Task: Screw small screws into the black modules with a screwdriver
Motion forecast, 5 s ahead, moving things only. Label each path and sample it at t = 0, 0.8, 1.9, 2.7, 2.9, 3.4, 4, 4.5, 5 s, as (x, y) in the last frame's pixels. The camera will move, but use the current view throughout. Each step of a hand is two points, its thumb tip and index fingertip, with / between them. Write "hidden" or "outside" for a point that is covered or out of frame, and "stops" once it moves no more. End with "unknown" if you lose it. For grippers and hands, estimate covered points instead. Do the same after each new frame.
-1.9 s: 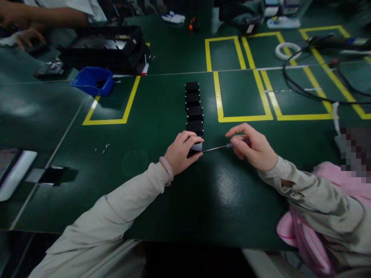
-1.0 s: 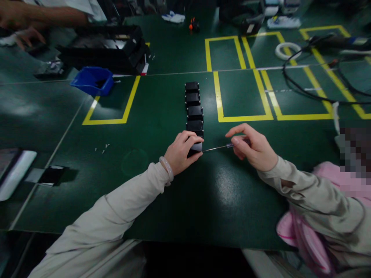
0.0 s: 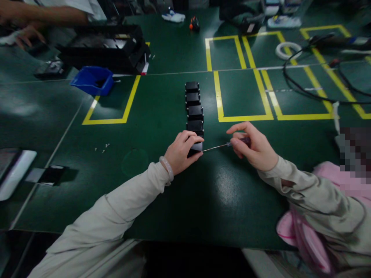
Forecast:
small screwdriver with purple handle: (227, 144) (227, 144) (227, 144) (231, 143) (232, 143) (232, 144) (228, 141) (216, 137) (216, 138)
right hand: (231, 139)/(229, 135) (231, 138)/(229, 135) (234, 137)/(230, 135) (235, 138)/(237, 141) (235, 137)/(237, 140) (235, 136)/(237, 141) (227, 131)/(233, 137) (206, 131)/(212, 133) (212, 132)/(208, 130)

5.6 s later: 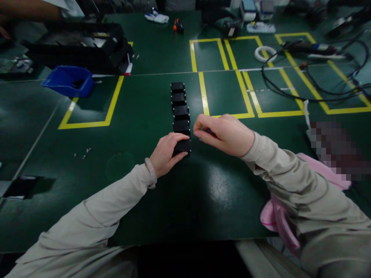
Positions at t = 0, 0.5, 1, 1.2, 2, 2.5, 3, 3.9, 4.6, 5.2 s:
left hand: (186, 151)/(188, 139) (185, 152)/(188, 142) (185, 152)/(184, 144) (185, 152)/(183, 144) (184, 151)/(183, 144) (186, 153)/(183, 145) (188, 154)/(187, 149) stops
right hand: (195, 134)/(196, 133) (198, 135)/(194, 132) (194, 135)/(194, 134) (197, 134)/(192, 132) (194, 135)/(189, 129) (198, 135)/(189, 127) (199, 137)/(189, 126) (198, 137)/(188, 129) (203, 133)/(195, 127) (203, 133)/(196, 130)

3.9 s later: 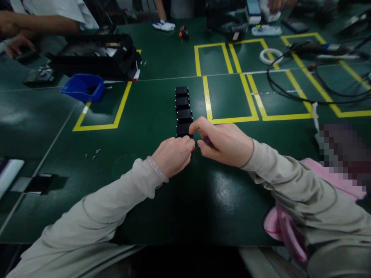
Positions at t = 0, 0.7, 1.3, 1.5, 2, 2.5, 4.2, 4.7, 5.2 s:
small screwdriver with purple handle: (205, 143) (206, 140) (205, 141) (205, 140) (203, 140) (201, 141) (206, 128) (205, 131) (206, 135)
left hand: (188, 153)/(189, 150) (190, 152)/(189, 150) (189, 154)/(189, 152) (185, 154)/(185, 153) (71, 173)/(67, 169) (34, 186)/(21, 190) (56, 175)/(45, 160) (173, 157)/(176, 140) (189, 157)/(190, 144)
right hand: (200, 141)/(190, 133) (205, 137)/(197, 131) (204, 137)/(198, 134) (205, 136)/(200, 133) (203, 136)/(199, 134) (201, 138)/(198, 137) (205, 122)/(204, 123) (204, 125)/(200, 121) (204, 128)/(198, 124)

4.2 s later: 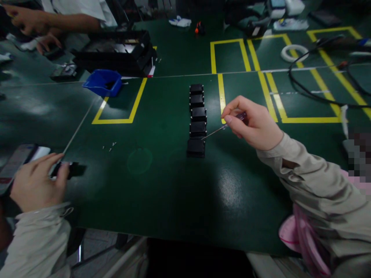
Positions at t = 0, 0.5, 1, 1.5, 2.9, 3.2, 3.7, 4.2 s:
small screwdriver with purple handle: (225, 126) (224, 130) (224, 133) (223, 134) (222, 135) (221, 135) (222, 134) (231, 142)
left hand: (78, 163)/(70, 149) (187, 154)/(191, 137) (202, 155)/(204, 142) (203, 155)/(206, 142) (200, 157)/(208, 143) (199, 157)/(204, 144) (198, 157)/(206, 145) (202, 156)/(210, 141)
right hand: (226, 120)/(224, 120) (224, 123)/(220, 118) (223, 126)/(217, 121) (223, 127)/(216, 122) (219, 130)/(216, 126) (217, 129)/(217, 128) (217, 128)/(219, 129) (232, 136)/(231, 140)

